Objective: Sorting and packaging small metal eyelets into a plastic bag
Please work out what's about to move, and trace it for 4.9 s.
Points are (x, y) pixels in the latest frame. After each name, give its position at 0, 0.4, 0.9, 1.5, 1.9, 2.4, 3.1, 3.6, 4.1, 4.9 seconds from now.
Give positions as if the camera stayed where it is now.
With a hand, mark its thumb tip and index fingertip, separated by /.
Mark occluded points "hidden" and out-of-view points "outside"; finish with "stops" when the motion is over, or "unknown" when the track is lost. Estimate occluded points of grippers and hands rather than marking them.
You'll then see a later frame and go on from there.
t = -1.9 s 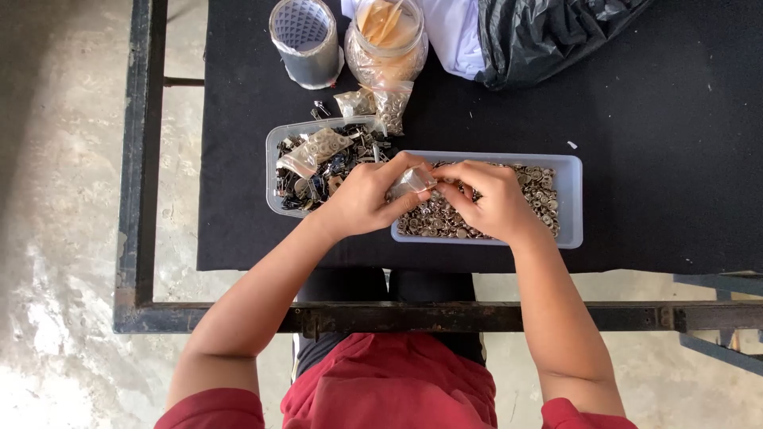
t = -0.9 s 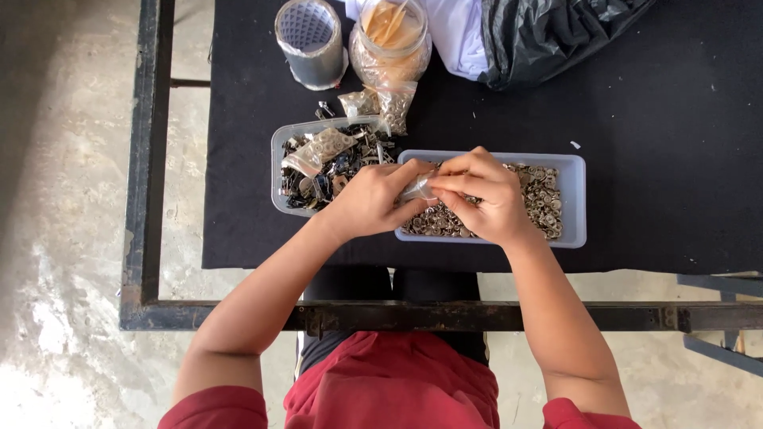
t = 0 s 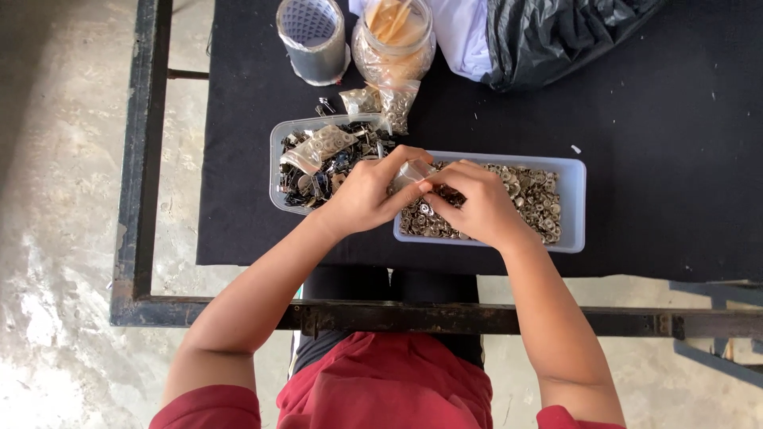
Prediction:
small clear plastic zip bag: (411, 175) (411, 174) (411, 175) (411, 174) (412, 172) (416, 186) (407, 171) (399, 160) stops
left hand: (426, 185)/(430, 160) (426, 184)/(429, 161) (427, 185)/(430, 161) (426, 184)/(429, 159) (426, 185)/(428, 157) (432, 198)/(435, 158) (420, 173)/(433, 146) (412, 162)/(412, 116) (415, 167)/(419, 122) (414, 167)/(419, 124)
right hand: (427, 193)/(425, 186) (444, 177)/(436, 169) (442, 183)/(433, 176) (411, 214)/(409, 205) (427, 192)/(426, 192) (429, 192)/(427, 188) (460, 183)/(469, 178) (427, 197)/(424, 198) (413, 191)/(415, 184) (417, 184)/(412, 183)

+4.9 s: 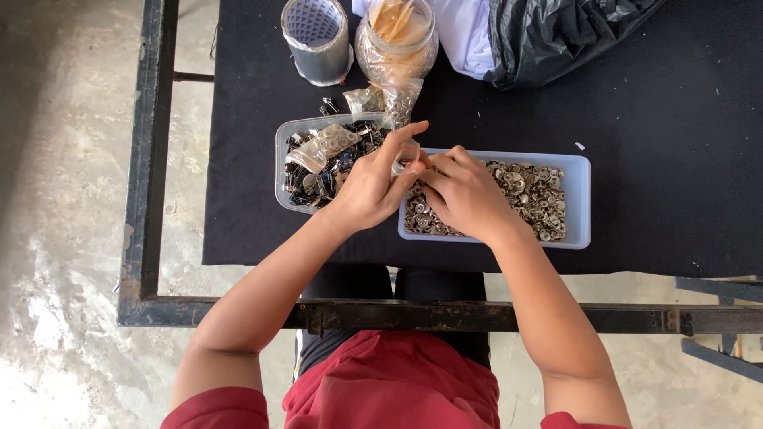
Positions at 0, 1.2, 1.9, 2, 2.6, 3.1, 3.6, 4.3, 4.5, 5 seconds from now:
small clear plastic zip bag: (405, 157) (406, 157) (418, 179) (419, 182) (408, 170) (418, 178) (425, 181) (417, 188) (417, 191) (418, 196)
small silver metal eyelet: hidden hidden (451, 176) (435, 180) hidden hidden hidden hidden hidden hidden
left hand: (419, 165)/(424, 122) (419, 165)/(426, 125) (438, 191)/(442, 153) (436, 195)/(441, 157) (432, 183)/(425, 157) (421, 184)/(434, 157) (419, 191)/(445, 154) (435, 193)/(435, 175) (435, 193)/(433, 178) (434, 195)/(437, 183)
right hand: (422, 182)/(417, 181) (424, 187)/(422, 186) (450, 172)/(449, 169) (435, 179)/(434, 178) (416, 206)/(423, 193) (437, 187)/(436, 184) (451, 175)/(456, 163) (442, 184)/(434, 175) (439, 188)/(434, 177) (438, 192)/(438, 176)

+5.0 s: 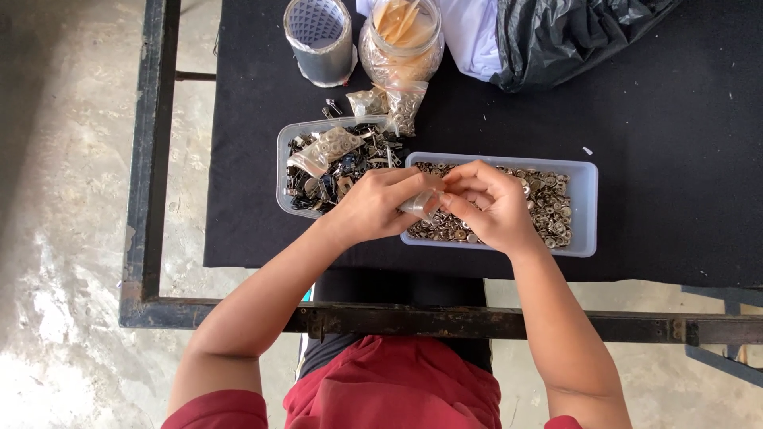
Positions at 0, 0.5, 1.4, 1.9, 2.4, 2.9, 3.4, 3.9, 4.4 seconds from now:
small clear plastic zip bag: (421, 204) (422, 204) (424, 194) (424, 193) (423, 186) (416, 171) (419, 180) (427, 187) (426, 189)
left hand: (437, 203)/(440, 190) (436, 203)/(442, 192) (440, 203)/(441, 181) (428, 212)/(438, 177) (431, 194)/(434, 178) (423, 184)/(427, 162) (432, 192)/(432, 166) (437, 203)/(441, 172) (435, 202)/(442, 173)
right hand: (441, 199)/(442, 182) (439, 199)/(444, 183) (462, 185)/(449, 180) (462, 180)/(465, 164) (447, 187)/(450, 185) (421, 221)/(425, 204) (444, 183)/(438, 181) (457, 179)/(452, 178) (454, 181)/(442, 181)

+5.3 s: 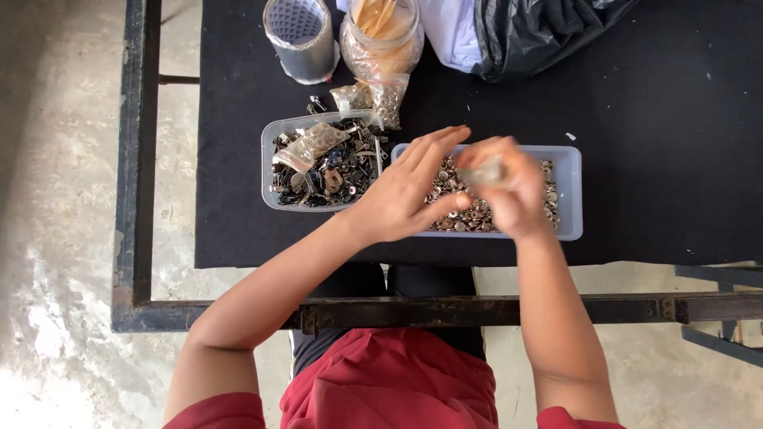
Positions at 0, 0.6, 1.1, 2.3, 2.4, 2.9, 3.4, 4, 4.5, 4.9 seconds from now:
small clear plastic zip bag: (484, 173) (589, 150) (591, 149) (605, 167) (603, 167) (584, 171) (568, 176) (486, 152) (472, 170) (481, 170)
left hand: (472, 205)/(468, 135) (507, 210)/(523, 185) (496, 197)/(511, 193) (531, 208)/(541, 198) (527, 208)/(532, 200) (507, 195)/(514, 199) (467, 199)/(471, 197) (427, 216)/(428, 201) (421, 182)/(435, 180) (439, 183)/(447, 175)
right hand: (466, 180)/(468, 170) (579, 137)/(580, 136) (581, 134)/(577, 144) (594, 155)/(582, 165) (587, 156)/(580, 165) (566, 162)/(570, 167) (547, 168)/(554, 168) (459, 158)/(480, 158) (444, 172)/(454, 162) (461, 164)/(458, 157)

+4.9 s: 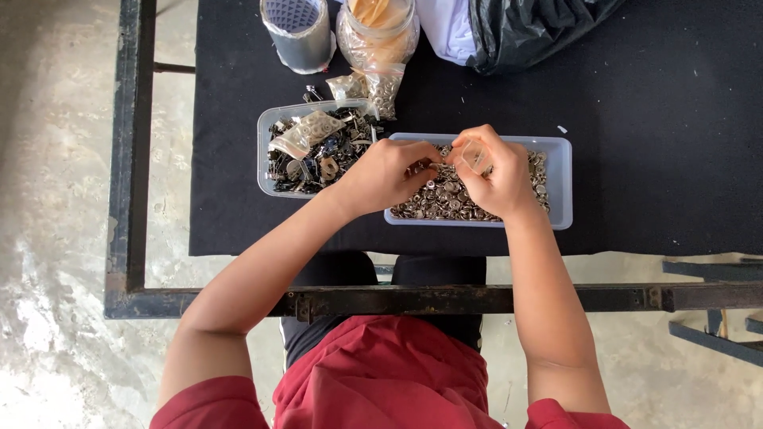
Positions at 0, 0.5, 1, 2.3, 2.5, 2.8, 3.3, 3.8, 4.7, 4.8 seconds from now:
small clear plastic zip bag: (475, 157) (470, 173) (479, 170) (508, 150) (512, 148) (484, 175) (476, 181) (474, 171) stops
left hand: (433, 171)/(441, 163) (436, 178)/(442, 165) (433, 181)/(440, 172) (450, 157)/(458, 156) (446, 148)/(455, 139) (440, 173)/(447, 172) (441, 186)/(444, 185) stops
right hand: (454, 152)/(452, 145) (447, 168)/(446, 168) (451, 162)/(451, 163) (477, 137)/(493, 129) (481, 148)/(510, 122) (462, 169)/(470, 165) (445, 180)/(470, 164) (461, 174)/(463, 160) (453, 171)/(458, 169) (452, 172)/(458, 169)

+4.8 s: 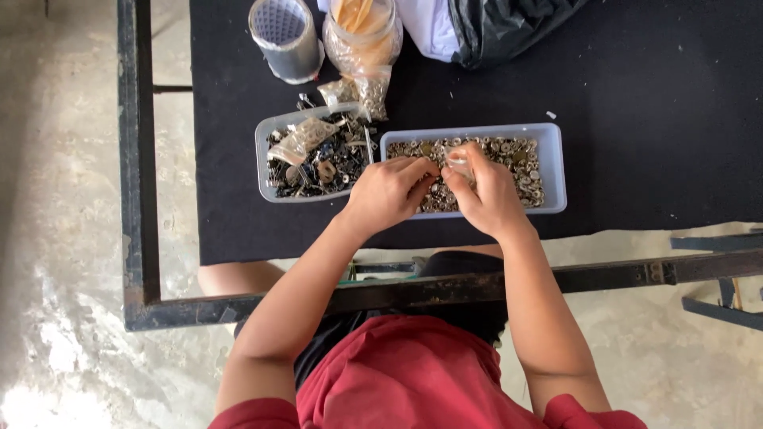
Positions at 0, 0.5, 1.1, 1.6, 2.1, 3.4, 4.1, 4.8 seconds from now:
small clear plastic zip bag: (460, 166) (456, 167) (463, 169) (467, 175) (448, 173) (483, 174) (494, 161) (492, 166)
left hand: (430, 177)/(435, 175) (442, 165)/(446, 156) (459, 132)/(469, 128) (241, 153)/(249, 160) (238, 211)/(213, 180) (451, 179)/(447, 170) (449, 170)/(448, 169) (472, 154)/(476, 148)
right hand: (443, 165)/(449, 162) (445, 171)/(452, 164) (448, 167)/(457, 160) (447, 168)/(455, 172) (429, 169)/(432, 172) (463, 180)/(485, 177) (472, 155)/(486, 157) (469, 172)/(487, 156)

